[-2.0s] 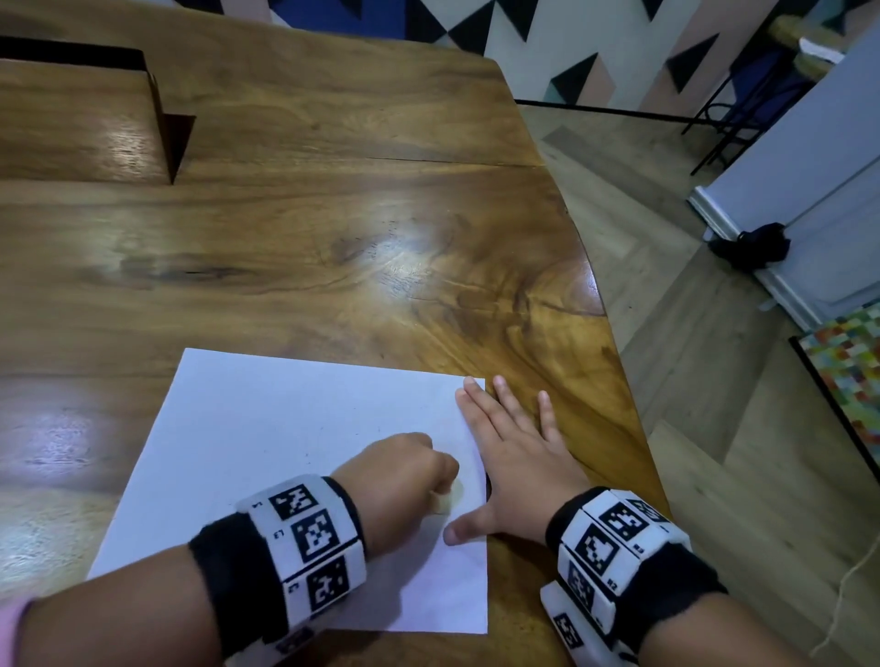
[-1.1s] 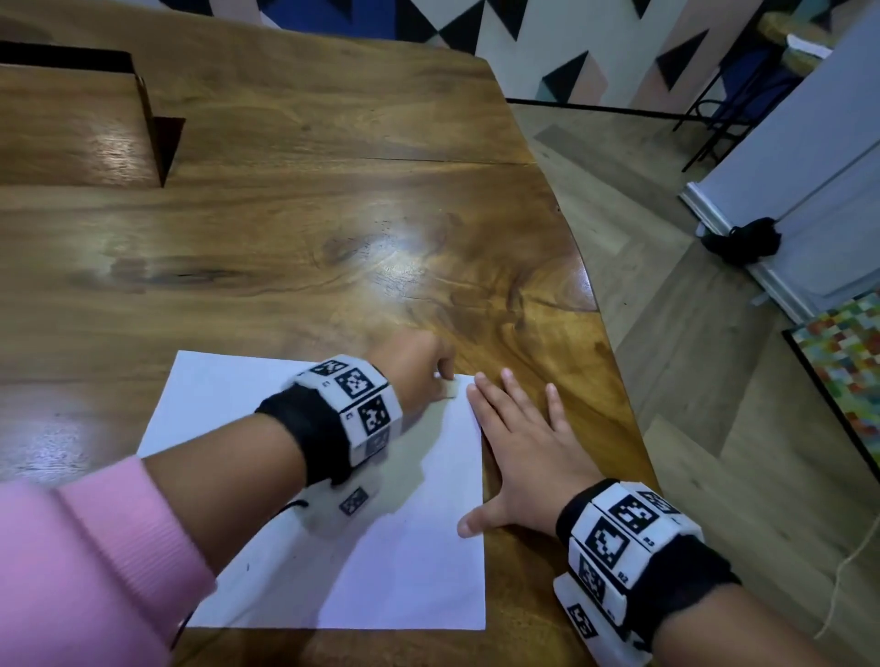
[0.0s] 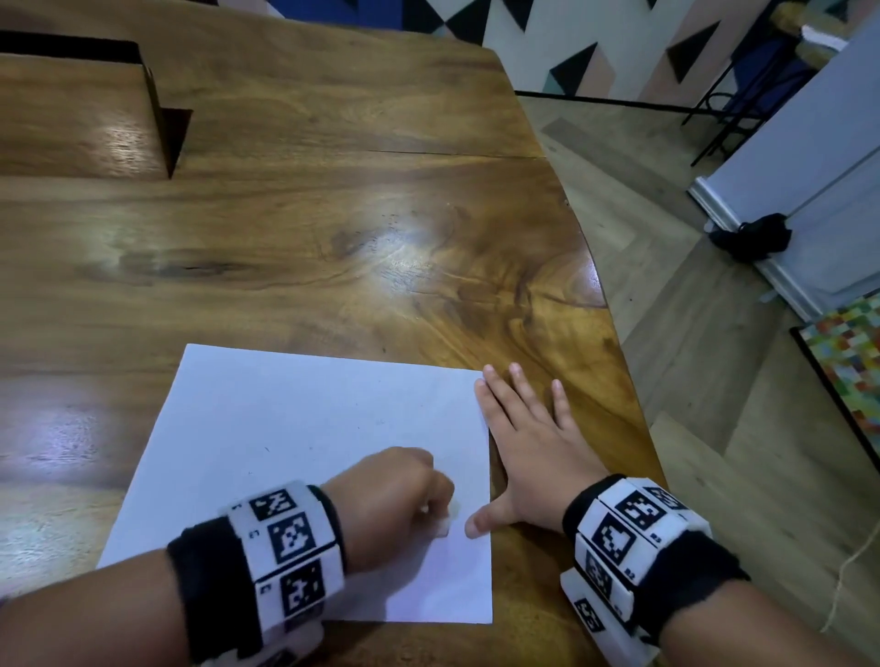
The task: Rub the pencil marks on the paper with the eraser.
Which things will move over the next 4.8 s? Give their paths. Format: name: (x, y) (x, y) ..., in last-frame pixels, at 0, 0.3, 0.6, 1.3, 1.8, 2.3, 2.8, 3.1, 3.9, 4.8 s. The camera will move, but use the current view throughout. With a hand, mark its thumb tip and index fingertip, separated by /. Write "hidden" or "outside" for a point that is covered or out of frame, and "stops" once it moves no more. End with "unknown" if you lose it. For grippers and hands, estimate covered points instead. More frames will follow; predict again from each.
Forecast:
small white eraser: (439, 525) (460, 483) (450, 459) (449, 479) (461, 487) (456, 508) (437, 564) (446, 523) (422, 525) (407, 409)
left hand: (448, 510)/(449, 514) (459, 465)/(461, 465) (452, 444)/(457, 440) (456, 462)/(460, 453) (465, 470)/(466, 466) (462, 491)/(462, 490) (431, 545)/(426, 553) (443, 500)/(447, 502) (422, 515)/(421, 516) (405, 403)/(410, 400)
right hand: (458, 532)/(481, 372) (458, 531)/(479, 372) (457, 530)/(478, 372) (472, 560)/(464, 384) stops

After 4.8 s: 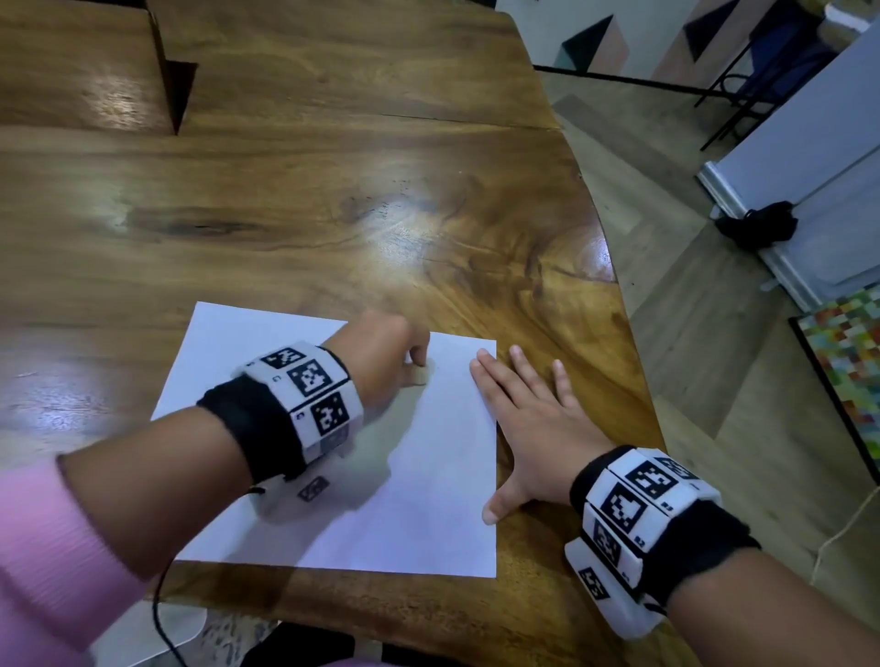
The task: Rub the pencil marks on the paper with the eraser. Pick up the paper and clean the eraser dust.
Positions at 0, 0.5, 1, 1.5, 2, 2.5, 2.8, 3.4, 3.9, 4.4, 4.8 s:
small white eraser: (417, 374) (414, 445) (462, 492) (463, 535) (416, 458) (437, 459) (411, 405) (362, 256) stops
white sheet of paper: (323, 437) (323, 437) (323, 437) (323, 437) (323, 437) (323, 437) (323, 437) (323, 437) (324, 444) (272, 482) (188, 568)
left hand: (415, 368)/(420, 365) (409, 437)/(418, 438) (466, 475)/(463, 477) (460, 524)/(456, 529) (414, 440)/(422, 443) (431, 440)/(438, 443) (400, 389)/(415, 389) (278, 287)/(286, 250) (201, 488)/(182, 410) (112, 479)/(112, 389) (34, 647)/(53, 604)
right hand: (477, 522)/(473, 355) (478, 522)/(474, 356) (477, 520)/(475, 353) (475, 522)/(475, 354) (476, 522)/(474, 354) (477, 521)/(476, 352) (477, 517)/(476, 350) (439, 416)/(478, 319) (444, 418)/(469, 350) (430, 412)/(426, 402) (370, 436)/(360, 413)

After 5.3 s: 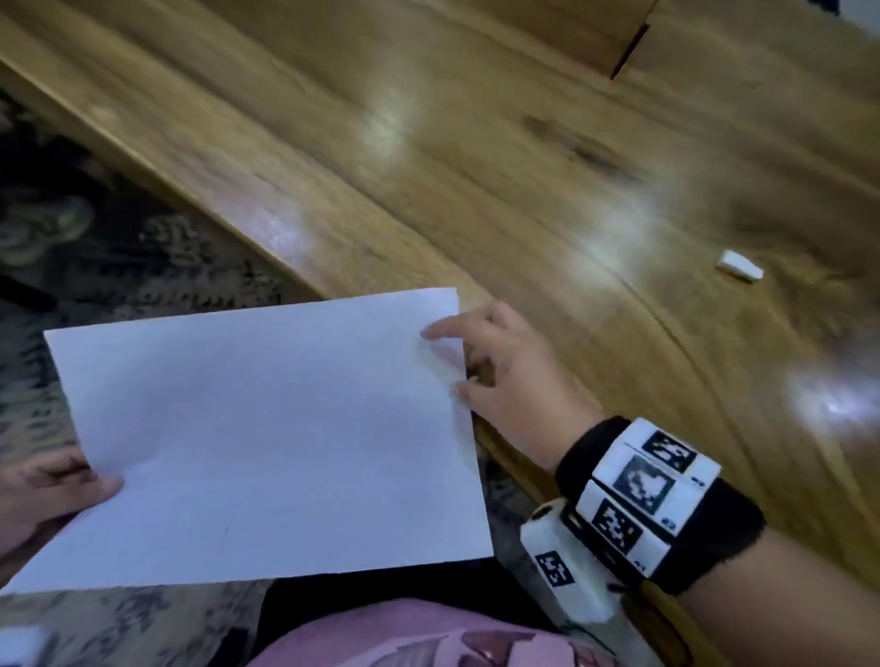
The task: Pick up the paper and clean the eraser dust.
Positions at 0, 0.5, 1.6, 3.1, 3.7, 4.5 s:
white sheet of paper: (268, 443) (203, 473) (246, 447) (226, 451) (223, 466) (238, 459)
right hand: (458, 382)/(412, 335) (307, 391)/(296, 390) (240, 473)/(232, 444) (276, 450)/(274, 440) (294, 427)/(303, 405) (317, 426)/(325, 428)

